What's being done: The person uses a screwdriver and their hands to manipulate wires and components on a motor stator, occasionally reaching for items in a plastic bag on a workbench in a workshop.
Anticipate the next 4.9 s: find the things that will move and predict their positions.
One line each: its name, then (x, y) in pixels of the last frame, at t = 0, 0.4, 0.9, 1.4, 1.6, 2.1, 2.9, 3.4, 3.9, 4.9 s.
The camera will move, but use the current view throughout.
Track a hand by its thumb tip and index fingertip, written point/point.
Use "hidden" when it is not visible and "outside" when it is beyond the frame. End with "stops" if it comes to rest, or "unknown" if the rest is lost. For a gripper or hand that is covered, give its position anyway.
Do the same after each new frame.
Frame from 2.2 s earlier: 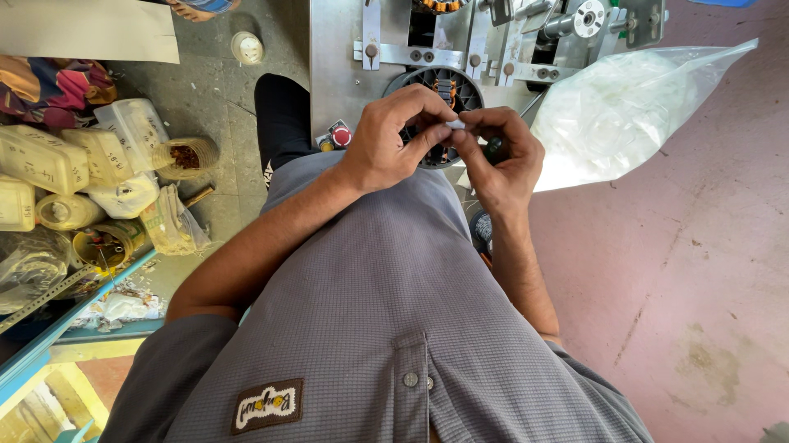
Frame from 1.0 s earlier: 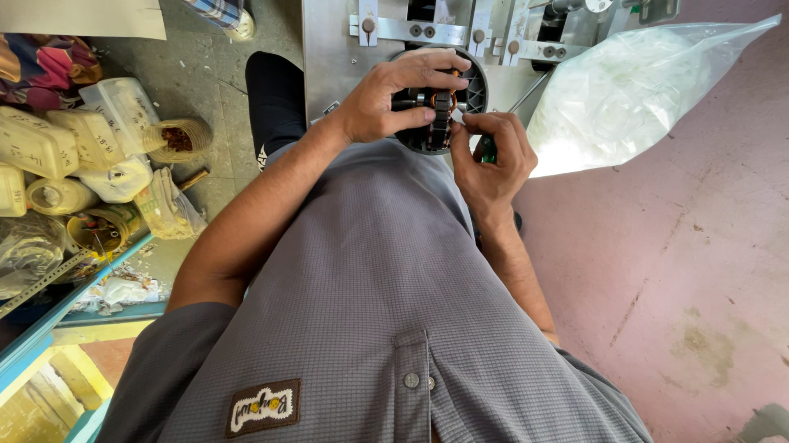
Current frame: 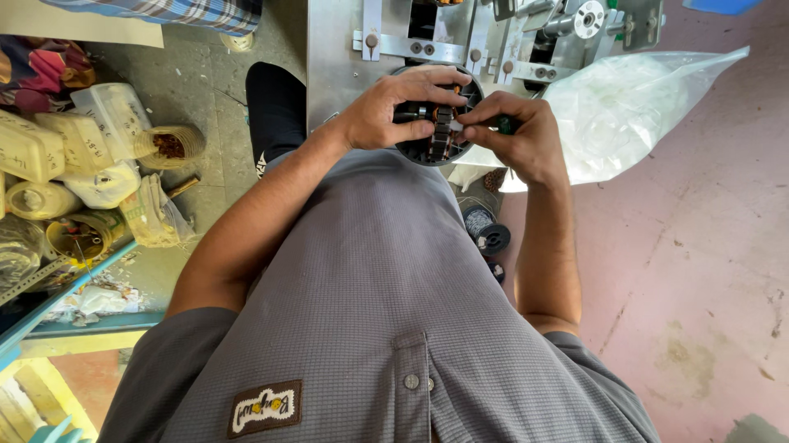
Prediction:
green-handled screwdriver: (504, 124) (498, 117) (497, 119) (529, 103) (510, 93) (485, 82) (459, 103) (494, 84) (478, 101) (473, 101)
copper-wound motor stator with shaft: (443, 121) (444, 126) (445, 125) (454, 117) (455, 114) (449, 115) (448, 119) (455, 119) stops
left hand: (435, 130)/(458, 106) (436, 143)/(456, 106) (435, 141)/(459, 100) (444, 150)/(462, 83) (437, 144)/(459, 87) (430, 135)/(454, 84) (430, 132)/(456, 87) stops
right hand: (460, 132)/(465, 120) (457, 131)/(466, 119) (461, 126)/(476, 108) (531, 91)/(574, 65) (477, 101)/(556, 48) (469, 95)/(516, 25) (452, 107)/(460, 54) (473, 99)/(515, 39) (460, 110)/(493, 59) (457, 109)/(485, 61)

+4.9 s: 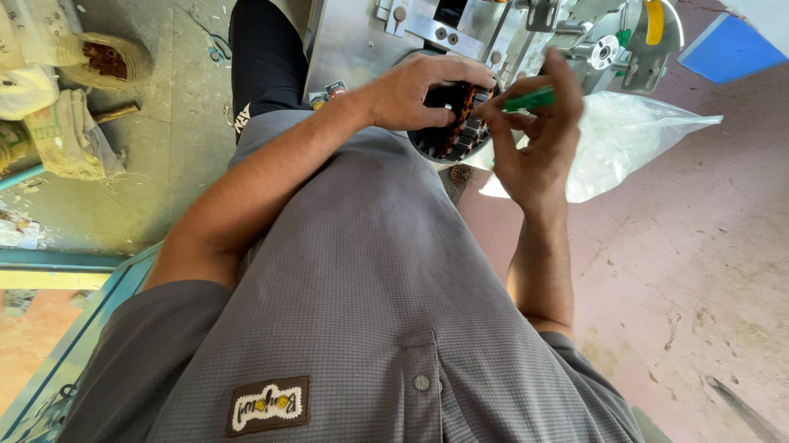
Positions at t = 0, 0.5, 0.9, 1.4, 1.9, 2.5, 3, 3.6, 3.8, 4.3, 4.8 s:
green-handled screwdriver: (515, 103) (549, 145) (536, 169) (540, 164) (526, 166) (504, 180) (510, 159) (535, 154) (539, 137) (532, 154) (574, 186)
copper-wound motor stator with shaft: (469, 114) (474, 121) (493, 119) (439, 105) (446, 112) (465, 120) (464, 121) (464, 124) (465, 129) (469, 125) (472, 131)
left hand: (449, 118)/(492, 81) (476, 148)/(519, 110) (657, 319)/(658, 360) (440, 165)/(488, 47) (440, 164)/(492, 69) (459, 125)/(491, 107) (459, 125)/(484, 113) (463, 122)/(486, 111) (463, 129)/(483, 117) (464, 125)/(484, 117) (466, 123)/(491, 118)
right hand: (489, 105)/(550, 67) (518, 139)/(605, 141) (520, 154)/(592, 167) (522, 152)/(604, 161) (499, 153)/(576, 161) (489, 159)/(524, 195) (491, 139)/(528, 162) (514, 137)/(570, 146) (515, 125)/(571, 120) (516, 144)/(572, 152) (571, 180)/(572, 174)

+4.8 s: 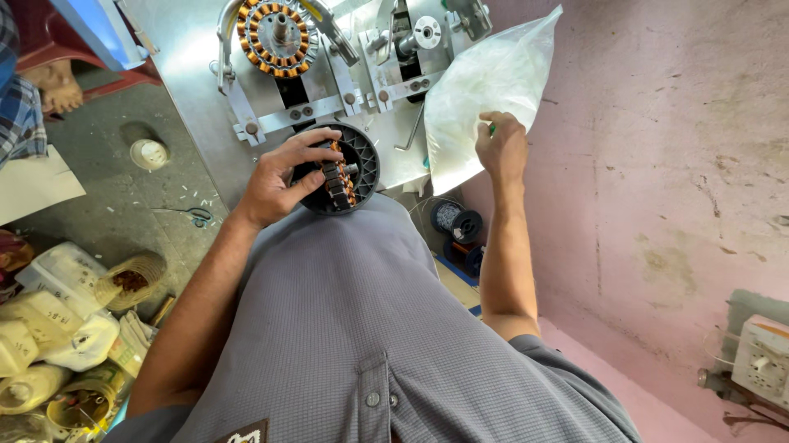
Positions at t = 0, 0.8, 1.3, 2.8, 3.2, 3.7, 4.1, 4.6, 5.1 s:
green-handled screwdriver: (491, 128) (499, 133) (402, 190) (387, 194) (383, 198) (383, 202) (382, 199) hidden hidden
copper-wound motor stator with shaft: (335, 176) (330, 180) (325, 189) (330, 172) (335, 175) (336, 176) (338, 177) (335, 178) (332, 180)
small white insulation strip: hidden (486, 123) (357, 170) (350, 175) (349, 178) (349, 180) stops
left hand: (326, 176)/(338, 158) (329, 172)/(330, 150) (347, 177)/(341, 168) (316, 186)/(321, 149) (325, 188)/(336, 155) (326, 189)/(336, 156) (332, 187)/(342, 158) stops
right hand: (483, 126)/(481, 120) (483, 123)/(491, 126) (361, 174)/(360, 168) (350, 181)/(353, 172) (348, 183)/(352, 177) (349, 185)/(355, 182) (349, 185)/(355, 183) (343, 185)/(342, 179) (347, 186)/(348, 181)

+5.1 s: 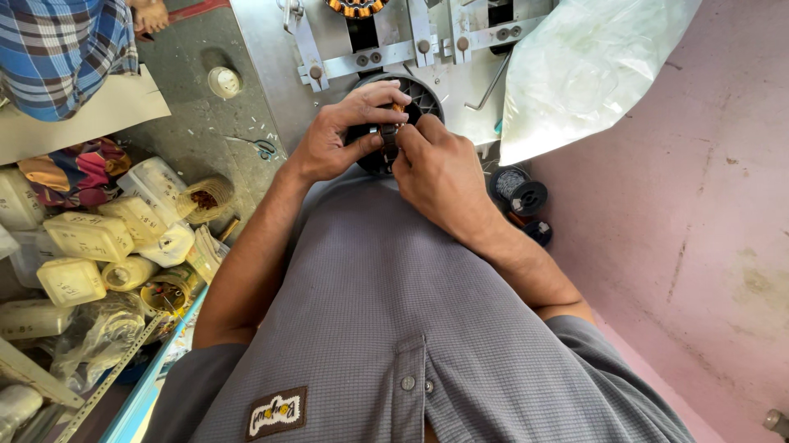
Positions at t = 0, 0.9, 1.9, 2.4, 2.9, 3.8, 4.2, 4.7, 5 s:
green-handled screwdriver: hidden hidden hidden hidden hidden (474, 73) (481, 106) (434, 131) (422, 122)
copper-wound motor stator with shaft: (390, 135) (392, 135) (394, 118) (394, 118) (394, 118) (394, 118) (394, 118) (379, 120) (382, 124)
small white insulation strip: (402, 141) (404, 139) (405, 123) (405, 123) (405, 123) (405, 123) (405, 123) (396, 122) (399, 124)
right hand: (405, 149)/(407, 144) (414, 140)/(415, 129) (361, 15)/outside (358, 11)/outside (356, 5)/outside (451, 64)/(468, 27) (474, 102)/(484, 64) (408, 131)/(402, 116) (390, 139)/(388, 124)

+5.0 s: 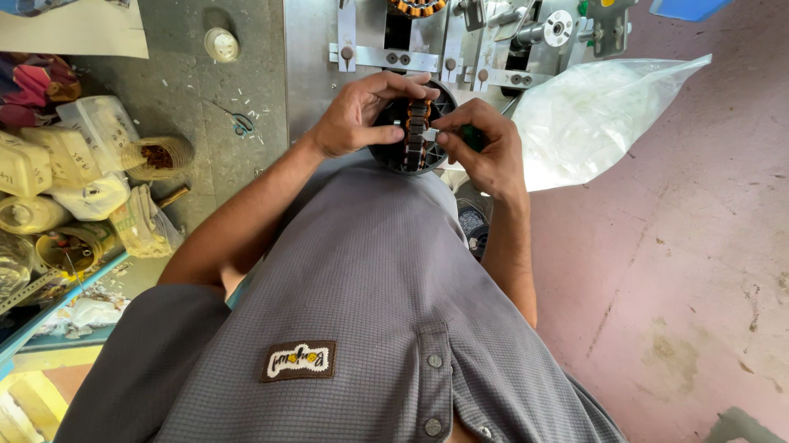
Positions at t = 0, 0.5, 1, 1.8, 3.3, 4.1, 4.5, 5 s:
green-handled screwdriver: (469, 133) (470, 129) (466, 127) (515, 135) (473, 167) (458, 170) (474, 136) (474, 113)
left hand: (402, 139)/(421, 98) (408, 145)/(420, 103) (410, 149)/(421, 108) (412, 138)/(430, 93) (407, 134)/(433, 103) (416, 138)/(430, 118) (416, 135)/(432, 113) (416, 130)/(432, 111)
right hand: (435, 140)/(437, 126) (436, 137)/(437, 132) (430, 138)/(440, 130) (528, 121)/(551, 98) (450, 158)/(507, 164) (444, 154)/(480, 173) (454, 134)/(495, 129) (449, 111)/(515, 80)

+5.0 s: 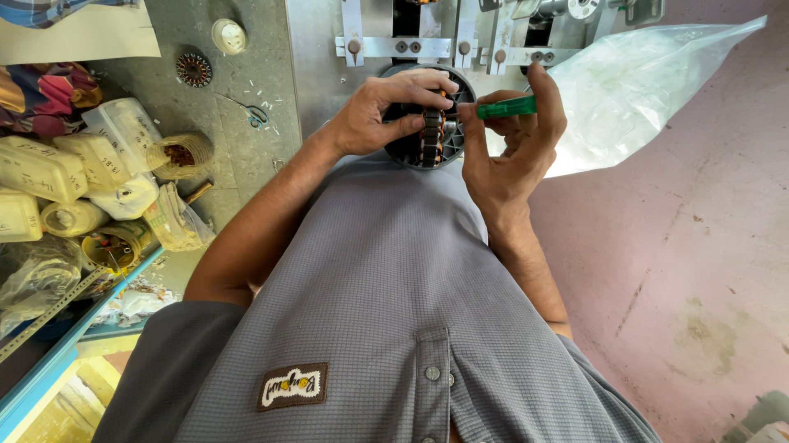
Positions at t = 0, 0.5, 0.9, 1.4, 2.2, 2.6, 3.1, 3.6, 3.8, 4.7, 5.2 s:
green-handled screwdriver: (491, 110) (478, 97) (467, 117) (636, 112) (597, 117) (600, 116) (627, 143) (508, 161) (506, 157) (500, 149) (498, 158)
copper-wound motor stator with shaft: (433, 126) (407, 151) (411, 146) (431, 116) stops
small white insulation strip: hidden hidden hidden hidden hidden hidden (608, 112) (479, 130) (471, 126) (464, 125) (460, 125)
left hand: (429, 128)/(446, 106) (413, 140)/(429, 112) (415, 134)/(431, 101) (422, 108)/(442, 82) (425, 105)/(444, 82) (424, 107)/(443, 83) (462, 127)/(467, 104) (469, 132)/(468, 121) (463, 127)/(462, 119) (458, 132)/(458, 119) (451, 128)/(455, 116)
right hand: (464, 107)/(536, 74) (449, 108)/(493, 58) (445, 120)/(481, 89) (630, 98)/(627, 79) (589, 117)/(588, 111) (595, 115)/(594, 110) (615, 120)/(616, 120) (488, 127)/(495, 127) (477, 130)/(487, 125) (470, 129)/(478, 120) (464, 127)/(473, 121)

